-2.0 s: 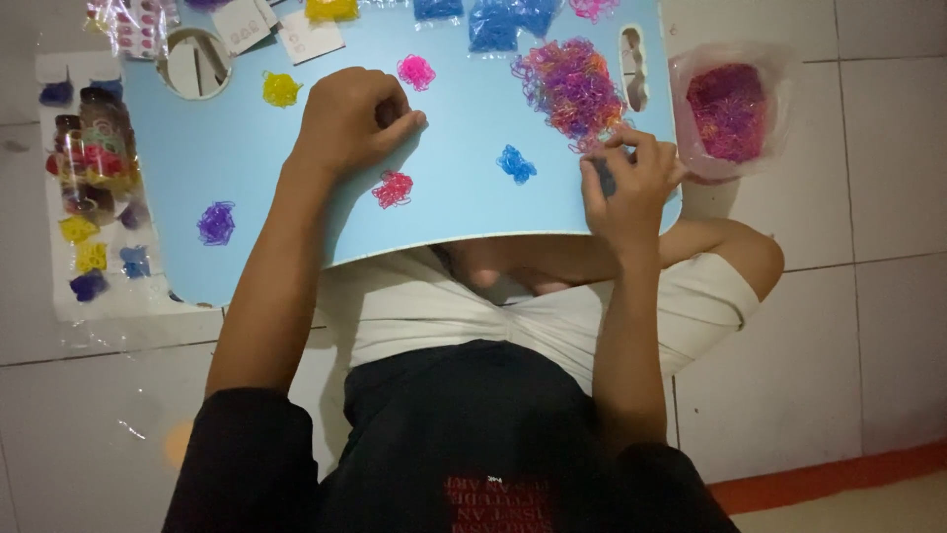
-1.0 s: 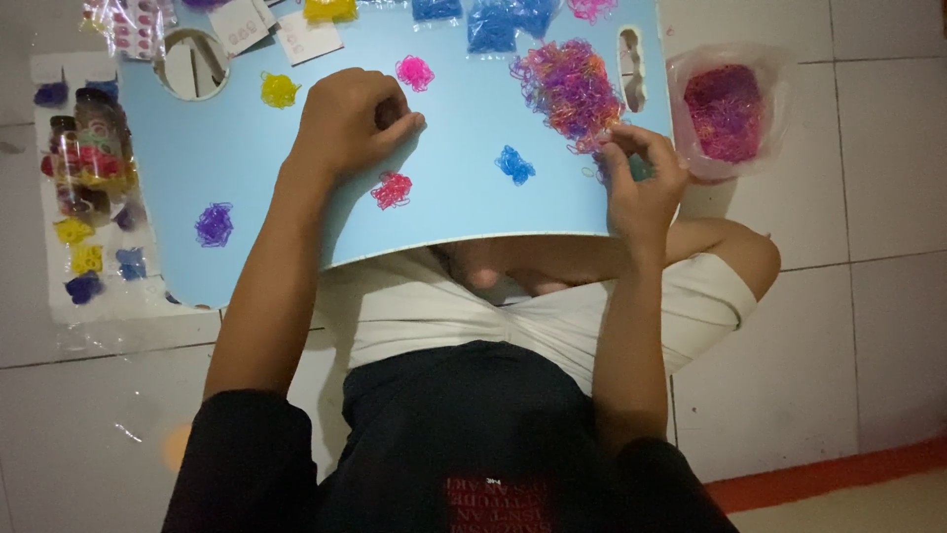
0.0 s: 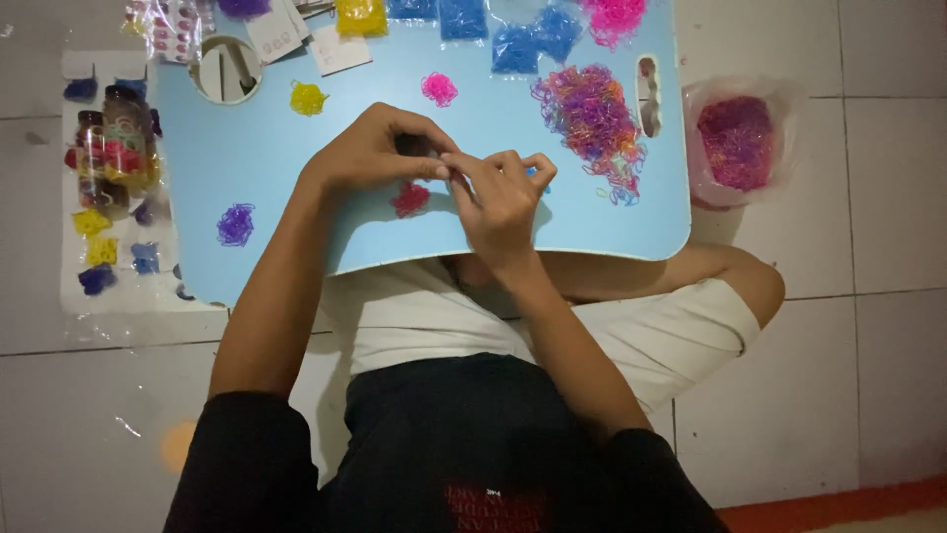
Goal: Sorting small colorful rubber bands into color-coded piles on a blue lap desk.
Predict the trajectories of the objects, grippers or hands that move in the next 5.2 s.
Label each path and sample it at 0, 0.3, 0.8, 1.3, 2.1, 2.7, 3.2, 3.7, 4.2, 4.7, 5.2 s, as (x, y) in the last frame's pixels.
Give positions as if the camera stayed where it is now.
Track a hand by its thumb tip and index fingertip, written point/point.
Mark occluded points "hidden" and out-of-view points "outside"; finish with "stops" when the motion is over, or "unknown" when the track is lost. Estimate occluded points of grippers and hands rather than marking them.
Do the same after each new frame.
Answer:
pink rubber band: (445, 163) (452, 156) (420, 88) (426, 87) hidden hidden hidden hidden hidden hidden hidden
left hand: (445, 175)/(455, 158) (447, 163)/(450, 152) (410, 96)/(414, 88) (420, 97)/(420, 85) (437, 122)/(439, 109) stops
right hand: (451, 159)/(443, 160) (458, 159)/(455, 152) (432, 207)/(427, 205) (430, 208)/(428, 207) (448, 207)/(443, 207) (625, 198)/(625, 186) (619, 195)/(624, 189) (632, 190)/(637, 181) (638, 187)/(643, 176) (624, 200)/(634, 196) (644, 196)/(644, 193)

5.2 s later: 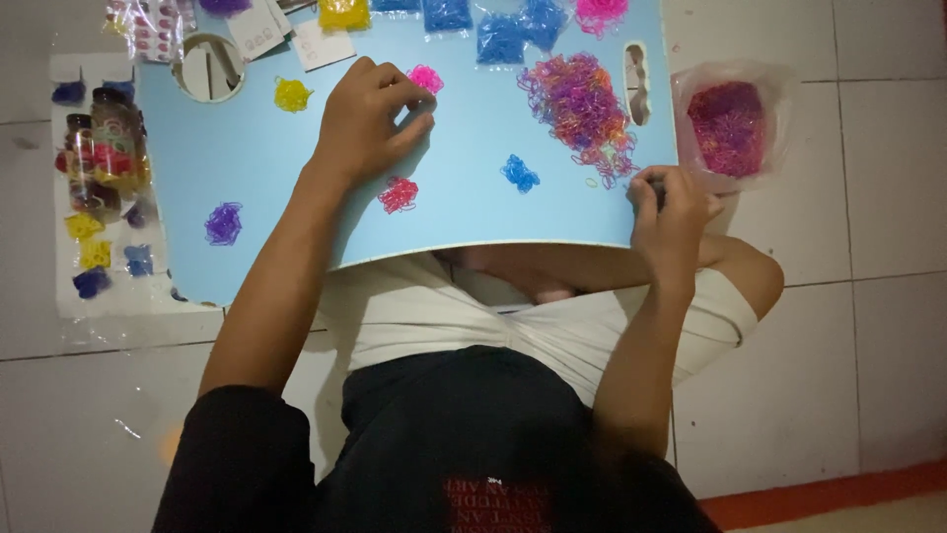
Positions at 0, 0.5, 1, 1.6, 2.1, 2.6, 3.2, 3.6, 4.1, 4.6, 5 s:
blue rubber band: (630, 184) (628, 177) (597, 189) (575, 193) (511, 176) hidden hidden hidden hidden hidden hidden
red rubber band: hidden hidden hidden hidden hidden hidden (574, 162) (556, 165) (556, 162) (469, 180) (400, 178)
left hand: (426, 116)/(428, 102) (427, 116)/(428, 101) (424, 115)/(426, 97) (425, 115)/(426, 99) (424, 119)/(427, 103) (422, 120)/(425, 104) (421, 121)/(425, 104) (421, 115)/(424, 100) (419, 110)/(416, 93) (394, 193)/(376, 134) (393, 220)/(389, 161)
right hand: (636, 184)/(636, 181) (632, 183)/(637, 178) (598, 189)/(600, 186) (576, 193)/(579, 188) (510, 196)/(510, 163) (494, 185)/(487, 169) (575, 170)/(577, 157) (565, 168)/(563, 148) (558, 165)/(560, 154) (469, 171)/(472, 183) (403, 178)/(397, 177)

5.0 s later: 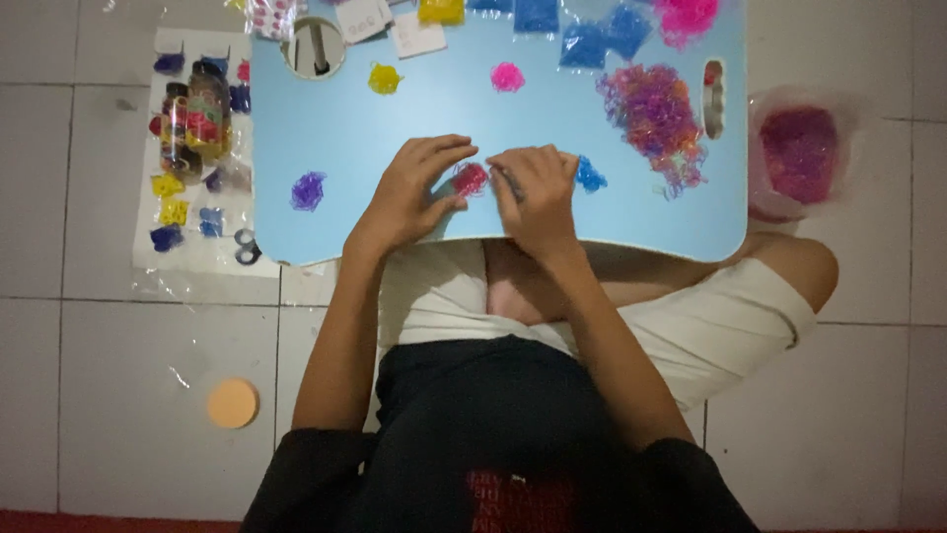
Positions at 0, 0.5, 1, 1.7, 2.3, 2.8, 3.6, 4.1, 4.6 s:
purple rubber band: hidden hidden hidden hidden (695, 169) (691, 167) (505, 175) (320, 168) (301, 173)
left hand: (472, 207)/(477, 149) (496, 180)/(489, 151) (498, 186)/(491, 168) (503, 187)/(496, 139) (504, 173)/(491, 134) (502, 176)/(492, 139) (497, 170)/(495, 171) (320, 165)/(318, 172) (301, 178)/(298, 169)
right hand: (489, 166)/(485, 164) (497, 164)/(486, 164) (534, 155)/(526, 151) (676, 189)/(679, 177) (701, 170)/(696, 170) (688, 163)/(697, 160) (510, 172)/(515, 168) (493, 179)/(497, 174) (492, 179)/(493, 172)

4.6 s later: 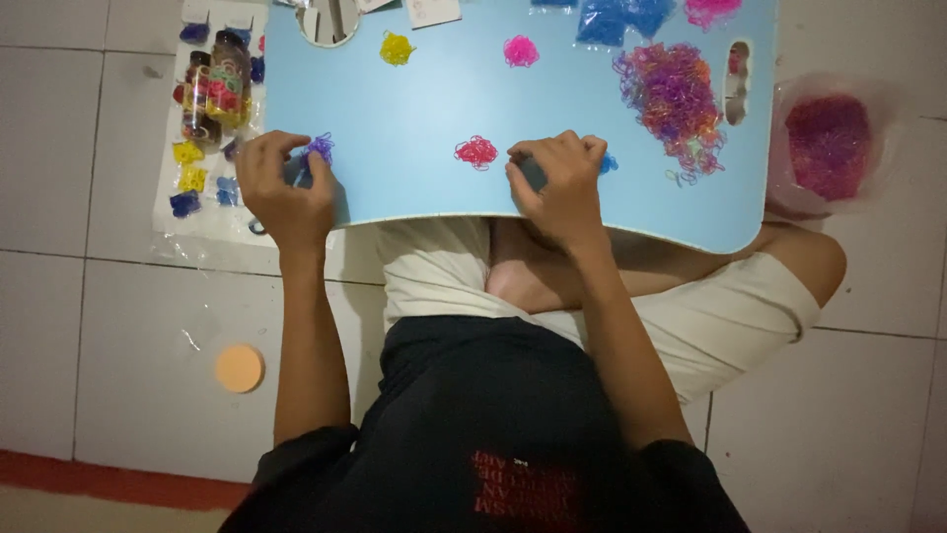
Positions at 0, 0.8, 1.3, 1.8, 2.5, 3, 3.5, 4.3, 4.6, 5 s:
yellow rubber band: hidden hidden hidden hidden (678, 171) (510, 97) (445, 36) hidden hidden hidden
left hand: (314, 151)/(310, 141) (350, 187)/(331, 138) (450, 117)/(445, 94) (502, 86)/(502, 81) (505, 94)/(504, 85) (506, 111)/(511, 92) (443, 39)/(443, 38) (393, 25)/(367, 6) (419, 41)/(404, 25) (465, 59)/(457, 46)
right hand: (506, 160)/(507, 153) (509, 163)/(511, 157) (516, 168)/(513, 160) (525, 165)/(523, 156) (673, 176)/(678, 170) (513, 95)/(514, 73) (505, 114)/(507, 83) (505, 123)/(502, 98) (504, 125)/(501, 102) (505, 125)/(500, 105)

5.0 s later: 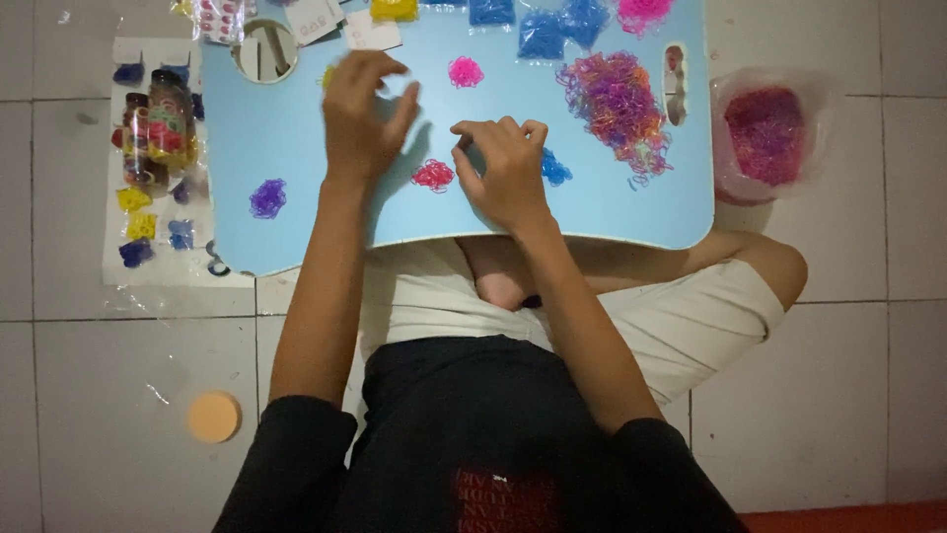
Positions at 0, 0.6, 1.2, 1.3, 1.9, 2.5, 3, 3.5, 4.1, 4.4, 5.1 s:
pink rubber band: hidden hidden hidden hidden hidden (608, 183) (605, 184) (575, 145) (467, 66) hidden hidden
left hand: (412, 86)/(402, 74) (442, 115)/(432, 107) (440, 114)/(429, 107) (438, 114)/(430, 108) (439, 116)/(432, 108) stops
right hand: (459, 147)/(451, 128) (592, 143)/(597, 128) (632, 160)/(638, 146) (634, 155)/(639, 144) (633, 151)/(640, 150) (648, 163)/(650, 155) (604, 194)/(608, 184) (576, 148)/(577, 142) (477, 68)/(463, 45) (463, 86)/(455, 79) (669, 166)/(653, 146)

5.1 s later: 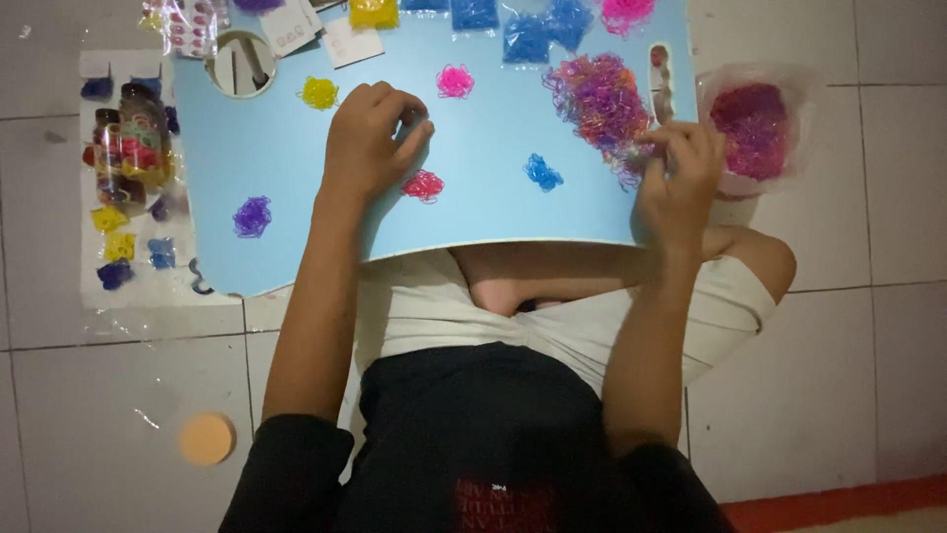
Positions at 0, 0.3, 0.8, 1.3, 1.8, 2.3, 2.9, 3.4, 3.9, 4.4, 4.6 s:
blue rubber band: hidden hidden hidden hidden (627, 184) (624, 190) (616, 190) (594, 182) (548, 174) hidden hidden
right hand: (656, 163)/(639, 144) (673, 187)/(661, 168) (632, 184)/(636, 172) (642, 175)/(647, 169) (632, 189)/(640, 179) (628, 196)/(632, 188) (618, 198)/(620, 185) (593, 186)/(599, 182) (546, 184)/(555, 165) (542, 188)/(543, 136) (536, 188)/(538, 135)

